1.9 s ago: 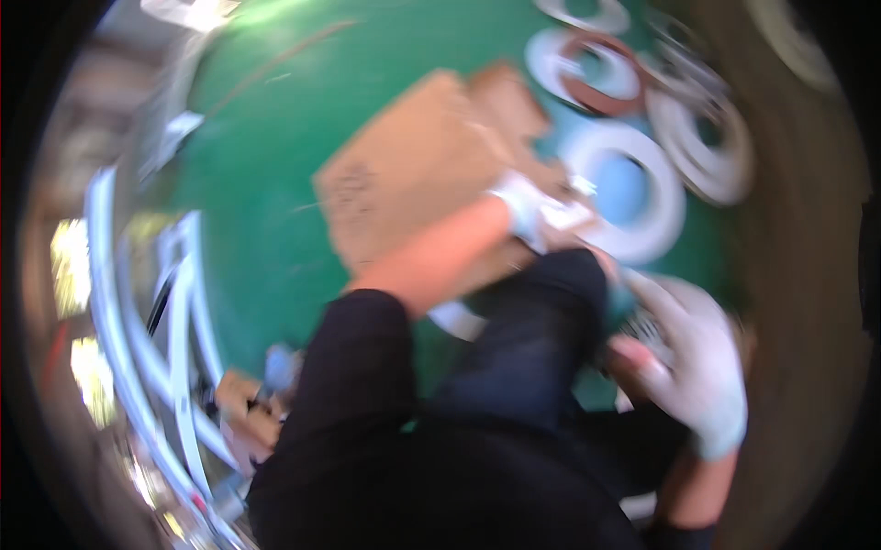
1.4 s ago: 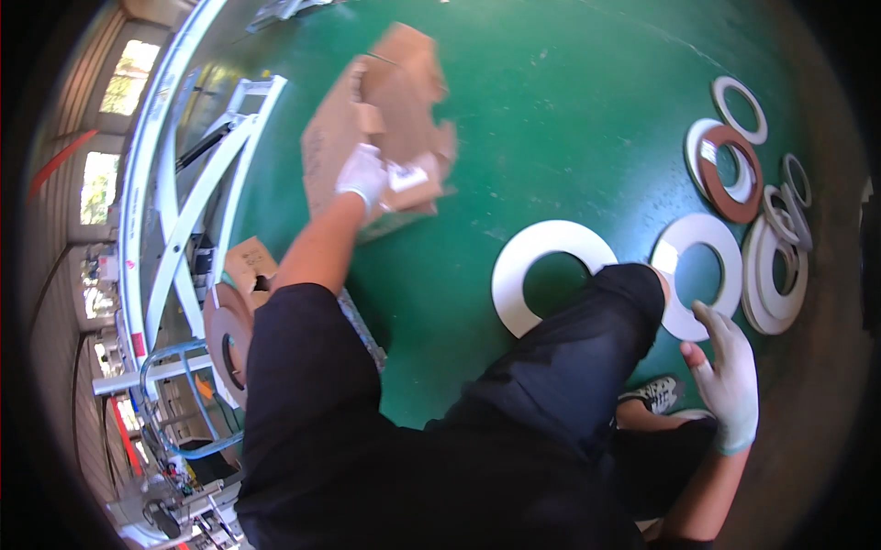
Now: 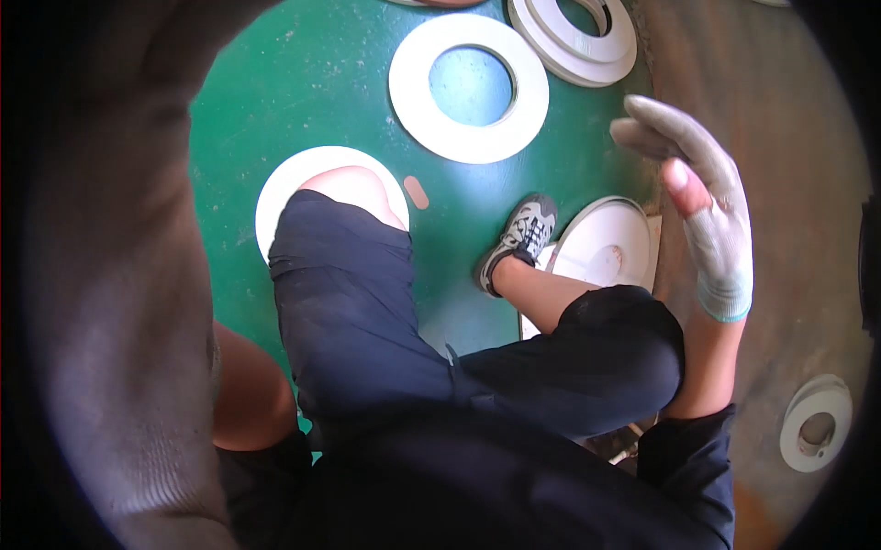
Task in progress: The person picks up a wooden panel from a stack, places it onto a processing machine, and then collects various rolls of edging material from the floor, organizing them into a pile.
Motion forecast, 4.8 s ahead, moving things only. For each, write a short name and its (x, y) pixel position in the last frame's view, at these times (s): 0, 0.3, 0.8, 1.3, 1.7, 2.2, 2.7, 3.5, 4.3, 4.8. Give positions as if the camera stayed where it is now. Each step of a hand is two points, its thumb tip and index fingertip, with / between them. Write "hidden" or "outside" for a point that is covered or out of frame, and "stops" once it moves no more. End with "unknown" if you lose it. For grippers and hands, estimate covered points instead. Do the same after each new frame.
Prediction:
medium white roll with dark core: (581, 14) (581, 14) (581, 14) (581, 14) (571, 6) (580, 33) (455, 104) (501, 75) (644, 94) (619, 125)
left hand: (330, 238)/(322, 78) (365, 184)/(340, 75) (347, 152)/(269, 16) (387, 246)/(342, 182) (438, 310)/(404, 265) (431, 318)/(393, 260) (420, 338)/(383, 285) (416, 346)/(382, 293) (396, 332)/(384, 285) (394, 313)/(386, 267)
right hand: (669, 173)/(637, 111) (612, 202)/(582, 147) (596, 96)/(587, 65) (567, 77)/(581, 46) (554, 53)/(569, 35) (612, 97)/(596, 68) (567, 99)/(511, 107) (594, 59)/(526, 79) (668, 116)/(646, 115) (570, 133)/(594, 130)

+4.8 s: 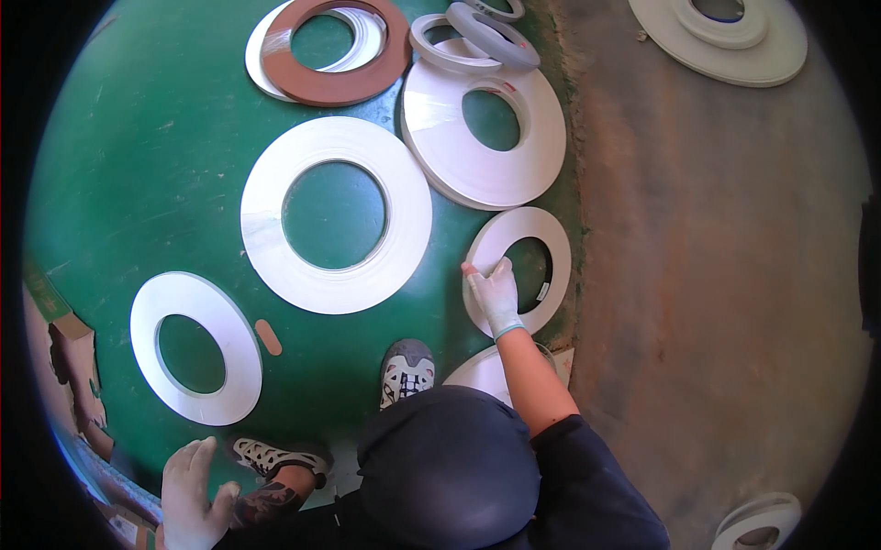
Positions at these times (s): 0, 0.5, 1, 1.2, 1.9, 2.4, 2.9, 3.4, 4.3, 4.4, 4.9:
medium white roll with dark core: (519, 272) (481, 283) (481, 283) (481, 283) (481, 283) (481, 283) (481, 283) (481, 283) hidden hidden hidden
large white edging roll: (487, 121) (481, 124) (481, 125) (480, 124) (479, 126) (485, 117) (437, 197) (491, 232) (518, 268) stops
left hand: (220, 486)/(210, 442) (238, 498)/(208, 445) (238, 500)/(204, 454) (237, 505)/(205, 455) (229, 502)/(201, 450) (241, 523)/(204, 469) (233, 517)/(201, 463) (232, 514)/(200, 461) (234, 492)/(205, 441) (235, 495)/(204, 445) (248, 515)/(213, 477)
right hand: (467, 267)/(501, 260) (442, 182)/(466, 122) (455, 185)/(470, 123) (457, 187)/(470, 125) (449, 191)/(466, 123) (488, 158)/(485, 93) (436, 302)/(434, 212) (508, 328)/(486, 274) (465, 221)/(478, 171) (458, 206)/(474, 146) (442, 185)/(455, 120)

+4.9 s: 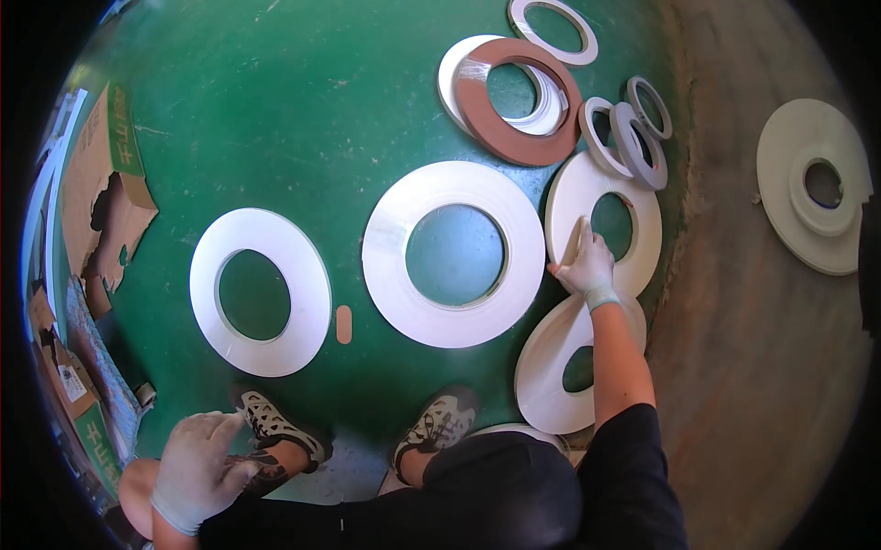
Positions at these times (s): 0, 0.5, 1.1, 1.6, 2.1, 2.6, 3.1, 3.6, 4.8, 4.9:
large cream edging roll: (606, 227) (623, 217) (624, 238) (449, 282) (431, 290) (552, 302) (608, 358) (590, 360) stops
left hand: (250, 472)/(234, 422) (261, 474)/(246, 421) (276, 472)/(265, 416) (233, 487)/(212, 421) (236, 484)/(217, 417) (217, 462)/(222, 413) (215, 464)/(216, 409) (250, 443)/(252, 391) (430, 268)/(426, 209) (422, 287)/(424, 218)
right hand: (556, 269)/(589, 218) (586, 238)/(624, 198) (807, 278)/(731, 188) (594, 232)/(484, 203) (573, 247)/(436, 210) (617, 319)/(562, 320) (602, 367)/(594, 379) (537, 415)/(575, 387) (543, 366)/(565, 362) (552, 361)/(570, 367)

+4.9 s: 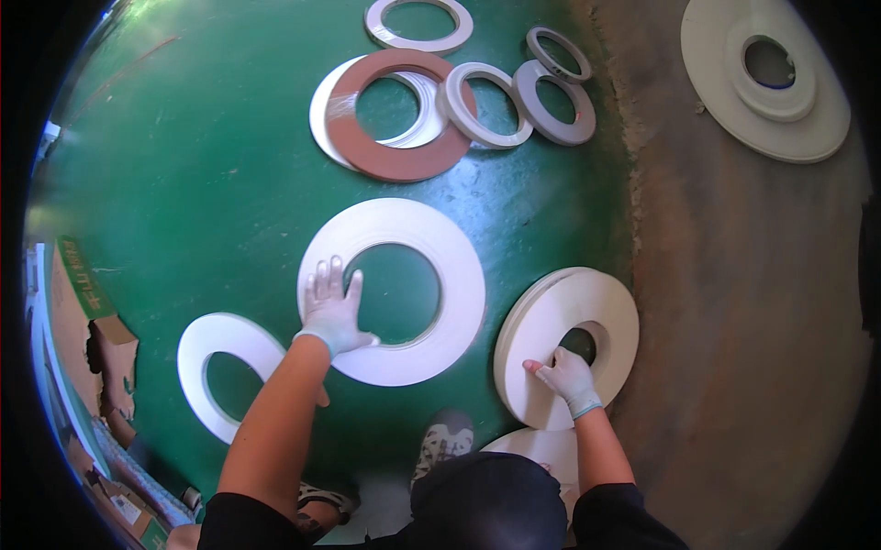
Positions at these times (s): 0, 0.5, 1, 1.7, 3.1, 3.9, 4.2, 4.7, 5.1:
small wide grey roll: (555, 102) (558, 100) (570, 195) (562, 196) (562, 196) (562, 196) (562, 196) hidden hidden
small narrow white roll: (489, 104) (489, 104) (489, 104) (591, 184) (594, 206) stops
brown edging roll: (401, 114) (401, 114) (401, 114) (401, 114) (539, 157) (604, 188) (595, 206) stops
right hand: (532, 357)/(557, 353) (554, 133)/(574, 115) (554, 234)/(573, 210) (555, 224)/(564, 213) (571, 190)/(567, 171) (604, 227)/(616, 204) (556, 238)/(578, 224) (553, 239)/(575, 233) (575, 206)/(598, 177)

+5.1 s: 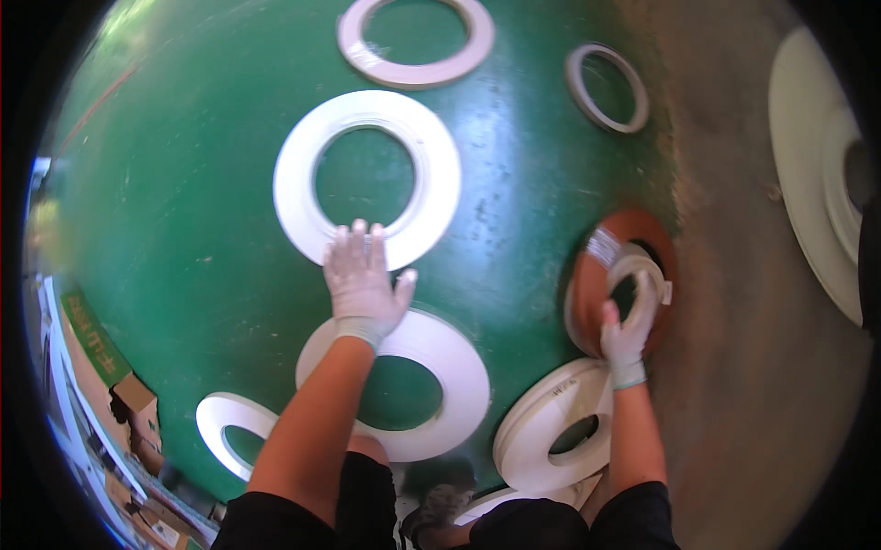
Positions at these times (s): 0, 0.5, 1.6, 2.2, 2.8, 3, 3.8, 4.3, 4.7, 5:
thin grey ring roll: (607, 88) (578, 101) (633, 352) (679, 358) (649, 311) stops
thin pale beige ring roll: (416, 34) (416, 34) (615, 368) (675, 330) (651, 306) stops
loosely wound bright white roll: (366, 179) (366, 179) (366, 179) (366, 179) (366, 179) (366, 179) (345, 180) (390, 160) (748, 450) hidden
left hand: (404, 275)/(373, 228) (412, 280)/(383, 233) (393, 270)/(368, 224) (387, 263)/(365, 217) (382, 267)/(364, 222) (376, 271)/(358, 224) (366, 276)/(331, 224) (419, 203)/(393, 182) unknown
right hand: (603, 298)/(637, 265) (534, 83)/(551, 83) (688, 388)/(647, 343) (629, 384)/(653, 356) (642, 332)/(672, 304) (624, 373)/(665, 362) (563, 385)/(594, 389) (575, 382)/(605, 382) (583, 375)/(613, 376) (587, 364)/(616, 368)

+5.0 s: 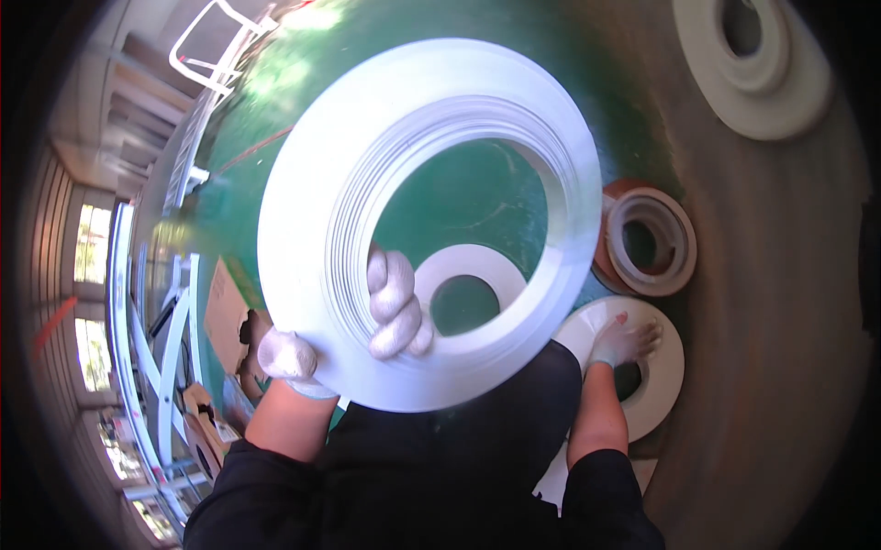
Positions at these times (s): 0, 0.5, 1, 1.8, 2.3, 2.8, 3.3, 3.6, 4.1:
loosely wound bright white roll: (434, 227) (242, 363) (315, 337) (286, 319) (299, 342) (298, 339) (479, 344) (628, 369) (598, 374)
left hand: (292, 373)/(364, 265) (267, 430)/(273, 376) (355, 416)/(336, 383) (242, 398)/(249, 370) (215, 375)/(238, 344) (262, 344)/(286, 332) (302, 417)/(318, 389) (331, 416)/(335, 389) (355, 383)/(364, 363)
right hand: (623, 312)/(653, 318) (648, 300)/(676, 310) (284, 326)/(308, 304) (301, 338)/(328, 277) (322, 331)/(344, 309) (286, 340)/(285, 313) (489, 375)/(462, 327) (579, 355)/(615, 336) (560, 381)/(588, 368)

